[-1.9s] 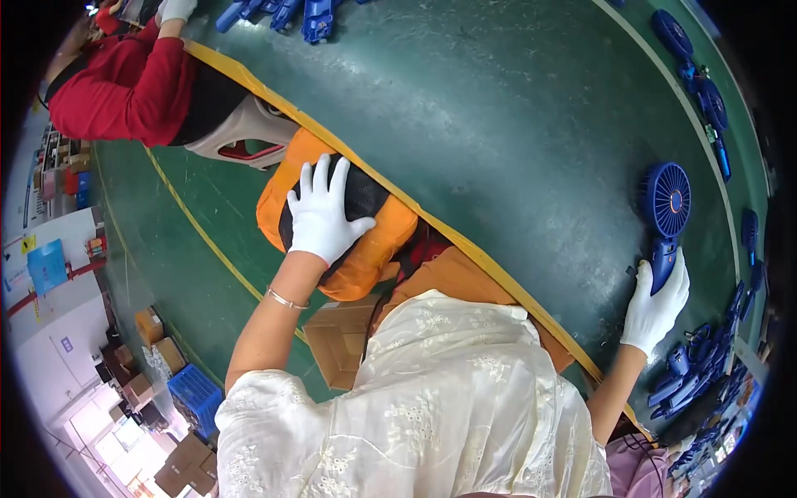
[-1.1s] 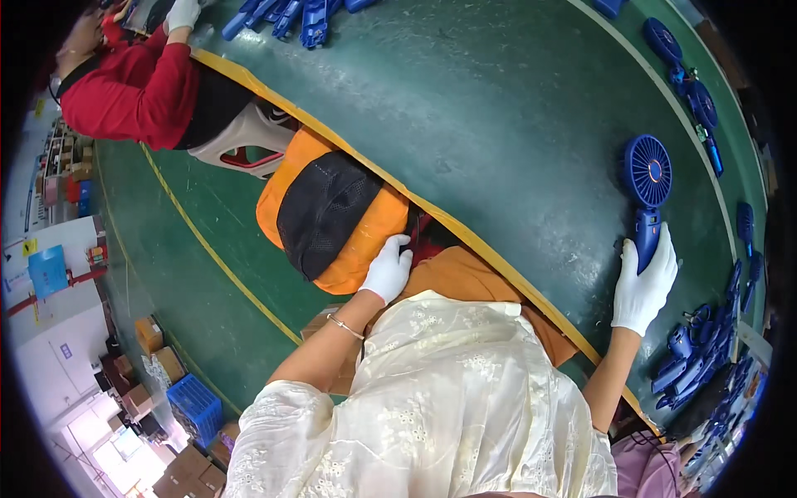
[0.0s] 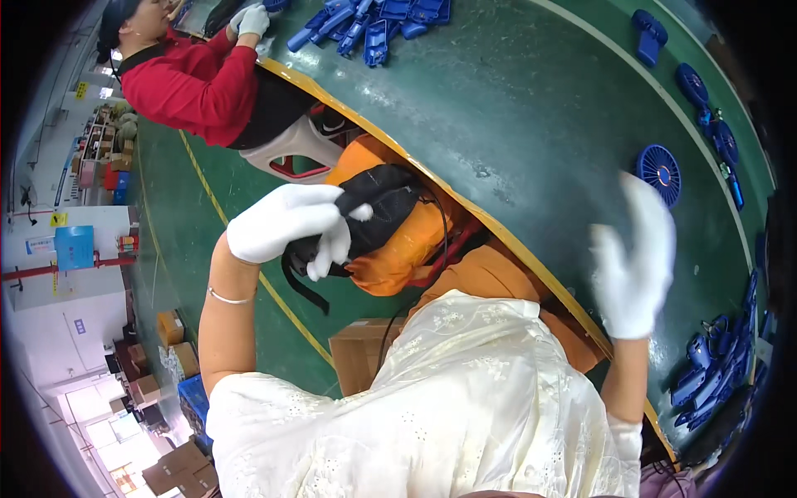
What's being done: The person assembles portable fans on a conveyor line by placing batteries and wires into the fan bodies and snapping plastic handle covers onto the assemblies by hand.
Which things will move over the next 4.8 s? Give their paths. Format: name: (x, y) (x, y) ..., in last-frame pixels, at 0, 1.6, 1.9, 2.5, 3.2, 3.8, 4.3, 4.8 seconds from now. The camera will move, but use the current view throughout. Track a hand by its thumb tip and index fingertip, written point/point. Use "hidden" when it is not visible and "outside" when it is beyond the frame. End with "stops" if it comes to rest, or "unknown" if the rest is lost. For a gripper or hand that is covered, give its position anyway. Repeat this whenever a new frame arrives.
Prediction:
blue portable fan: (658, 190) (699, 240) (653, 197) (641, 183) (630, 204) (636, 223) (662, 226) (664, 216)
blue plastic handle cover: hidden (699, 280) (651, 240) (651, 218) (666, 244) hidden hidden hidden
left hand: (335, 210)/(359, 219) (606, 243)/(611, 245) (622, 212)/(623, 215) (633, 194)/(643, 205) (634, 197)/(642, 214) (636, 233)/(639, 245) (660, 226)/(658, 239) (658, 217)/(660, 227)
right hand: (611, 232)/(625, 180) (665, 277)/(677, 265) (618, 255)/(657, 232) (622, 219)/(651, 208) (651, 240)/(668, 232) (658, 270)/(666, 263) (652, 259)/(657, 255) (660, 248)/(665, 243)

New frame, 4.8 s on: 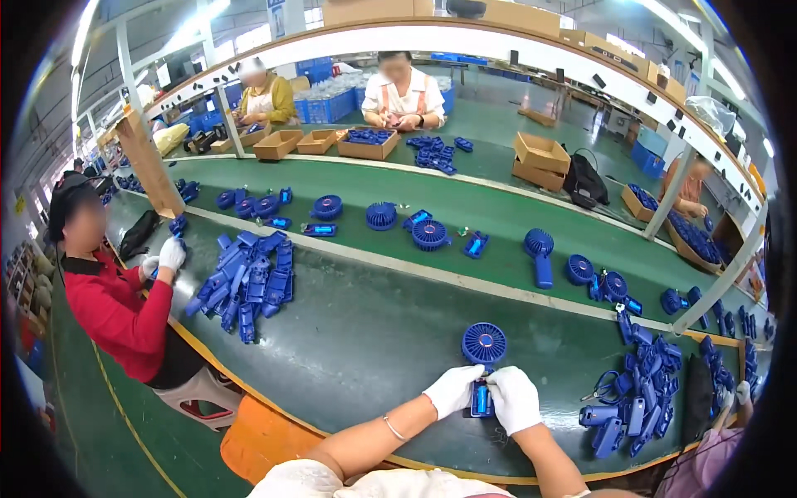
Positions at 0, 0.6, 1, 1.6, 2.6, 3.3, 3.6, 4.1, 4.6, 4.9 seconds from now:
blue portable fan: (482, 365) (482, 369) (481, 372) (481, 368) (481, 359) (481, 363) (466, 357) (467, 357) (468, 361) (476, 364)
blue plastic handle cover: hidden hidden hidden hidden hidden (526, 384) (523, 389) (518, 396) (502, 369) (502, 360)
left hand: (482, 367)/(489, 371) (477, 370)/(487, 377) (476, 374)/(487, 384) (474, 371)/(483, 379) (485, 377)/(486, 381) (480, 381)/(487, 375) (472, 370)/(478, 369) (465, 363)/(479, 364) (471, 364)/(482, 371) (476, 369)/(482, 378)
right hand: (490, 387)/(491, 382) (491, 386)/(486, 378) (492, 389)/(490, 378) (488, 392)/(480, 382) (496, 389)/(490, 377) (491, 398)/(487, 385) (504, 401)/(504, 387) (515, 412)/(531, 384) (510, 381)/(513, 365) (484, 384)/(485, 380)

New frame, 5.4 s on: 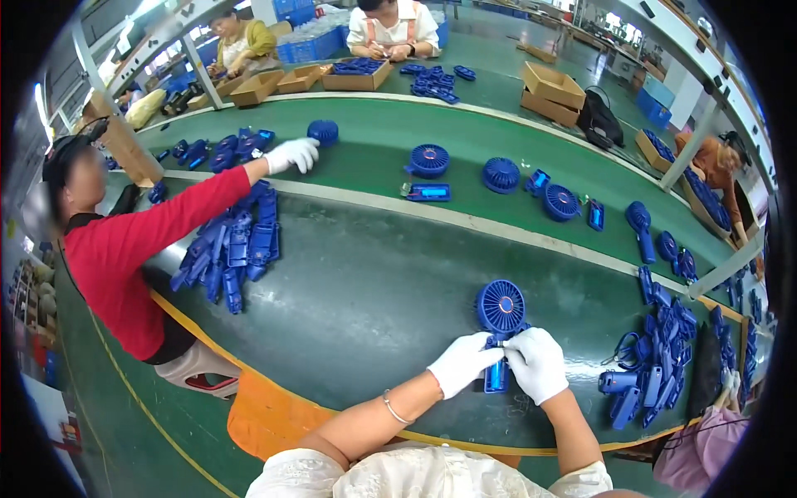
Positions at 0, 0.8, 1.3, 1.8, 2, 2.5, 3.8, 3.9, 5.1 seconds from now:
blue portable fan: (499, 327) (491, 314) (492, 316) (485, 312) (478, 319) (500, 321) (517, 333) (516, 329) (527, 322)
blue plastic handle cover: (526, 334) (530, 346) (505, 355) (502, 341) (497, 353) (508, 363) (508, 371) (508, 366) (521, 357)
black bag with strap: hidden hidden hidden hidden hidden hidden (336, 493) (336, 493) outside
left hand: (499, 352)/(505, 345) (496, 339)/(502, 330) (493, 345)/(498, 328) (495, 338)/(500, 318) (492, 342)/(502, 323) (505, 346)/(514, 327) (473, 382)/(474, 364) (437, 410)/(438, 393) unknown
right hand: (507, 351)/(510, 347) (529, 369)/(544, 338) (496, 371)/(512, 337) (483, 367)/(501, 337) (505, 371)/(508, 356) (516, 366)/(492, 375) (493, 372)/(491, 365) (489, 370)/(488, 359) (502, 360)/(502, 348)

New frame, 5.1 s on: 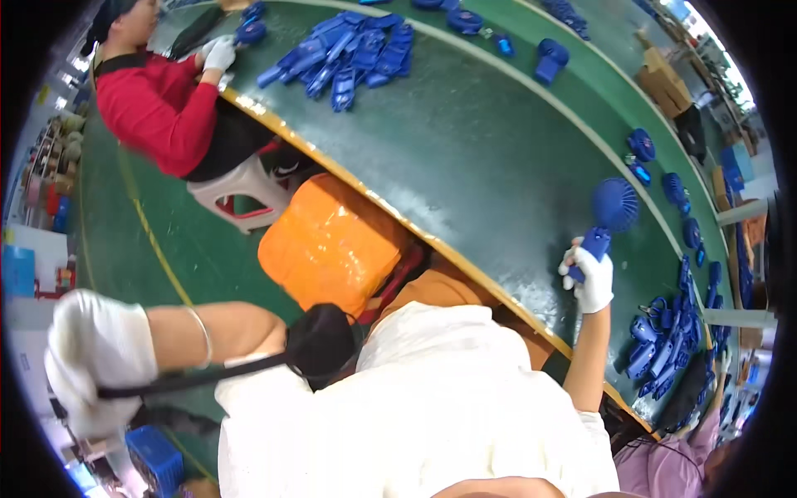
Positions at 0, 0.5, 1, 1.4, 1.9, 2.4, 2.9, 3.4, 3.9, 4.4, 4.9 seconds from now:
black bag with strap: (320, 345) (254, 278) (299, 255) (336, 253) (341, 270) (328, 240) (316, 267) (313, 248) (327, 260) stops
black cable: hidden hidden (273, 324) (268, 296) (236, 331) (228, 316) (212, 371) (236, 383) (248, 397) (231, 404) (287, 343)
left hand: (81, 427)/(98, 411) (79, 120)/(97, 117) (293, 124)/(320, 125) (382, 218)/(410, 218) (363, 312)/(370, 285) (358, 283)/(351, 266) (275, 307)/(267, 266) (295, 286)/(289, 287) (321, 304)/(337, 328) (305, 316)/(300, 321) (319, 280)/(297, 234)
right hand: (576, 248)/(575, 242) (574, 251)/(571, 245) (572, 259)/(571, 252) (575, 260)/(573, 253) (573, 260)/(571, 253) (571, 261)/(570, 253) (570, 264)/(570, 256) (572, 262)/(571, 253) (572, 258)/(571, 249) (574, 259)/(572, 248) (570, 253)/(569, 243)

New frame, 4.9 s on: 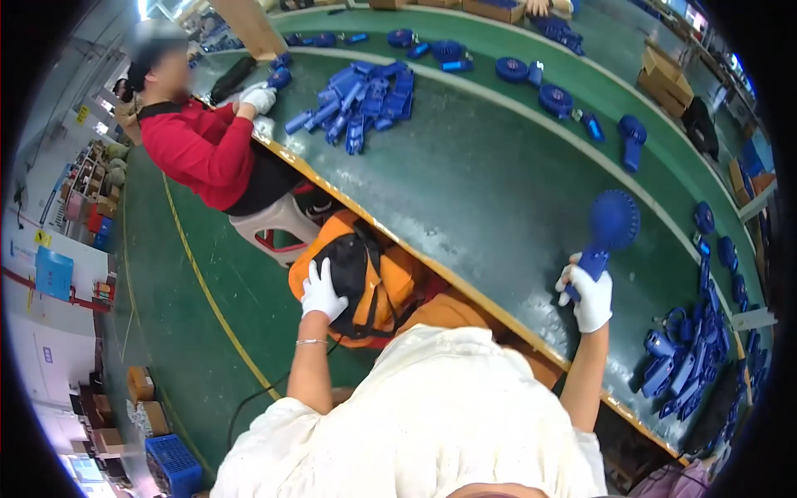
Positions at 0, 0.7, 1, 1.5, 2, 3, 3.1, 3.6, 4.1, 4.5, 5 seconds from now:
blue portable fan: (604, 240) (596, 249) (605, 251) (608, 255) (574, 229) (566, 230) (567, 227) (571, 241) (573, 240) (574, 236) (567, 201)
blue plastic handle cover: (588, 270) (578, 277) (589, 285) (592, 291) (574, 265) (604, 274) (615, 285) stops
black bag with strap: (346, 280) (347, 276) (352, 279) (362, 276) (357, 262) stops
left hand: (344, 301)/(324, 260) (319, 299)/(336, 262) (321, 299)/(342, 271) (338, 299)/(347, 279) (585, 244)/(590, 253) (569, 226)/(574, 246) (570, 233)/(576, 245) (570, 249)/(576, 256) (571, 251)/(574, 257) (571, 259)/(575, 257) (571, 226)/(575, 219)
right hand: (573, 268)/(573, 259) (564, 281)/(566, 273) (573, 281)/(574, 274) (574, 284)/(575, 279) (573, 271)/(592, 258) (605, 267)/(616, 252) (582, 257)/(586, 246) (574, 259)/(576, 258) (573, 261)/(575, 258) (577, 255)/(579, 252) (597, 255)/(600, 246)

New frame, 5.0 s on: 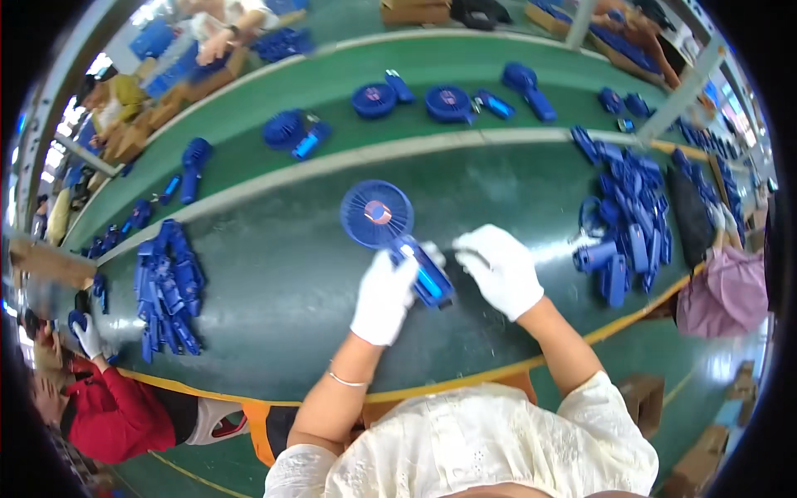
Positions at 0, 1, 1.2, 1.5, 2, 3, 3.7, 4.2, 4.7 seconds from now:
blue plastic handle cover: (502, 251) (489, 252) (497, 260) (497, 261) (435, 266) (419, 275) (433, 269) stops
left hand: (415, 262)/(417, 244) (419, 265)/(417, 243) (419, 264)/(417, 241) (409, 253)/(405, 231) (416, 267)/(416, 241) (405, 258)/(404, 241) (420, 264)/(423, 251) (421, 264)/(420, 244) (420, 265)/(425, 243)
right hand: (465, 259)/(461, 248) (489, 286)/(490, 250) (502, 286)/(504, 246) (502, 282)/(505, 247) (434, 286)/(433, 245) (415, 294)/(419, 254) (430, 287)/(421, 247) (430, 295)/(427, 252) (424, 298)/(423, 261)

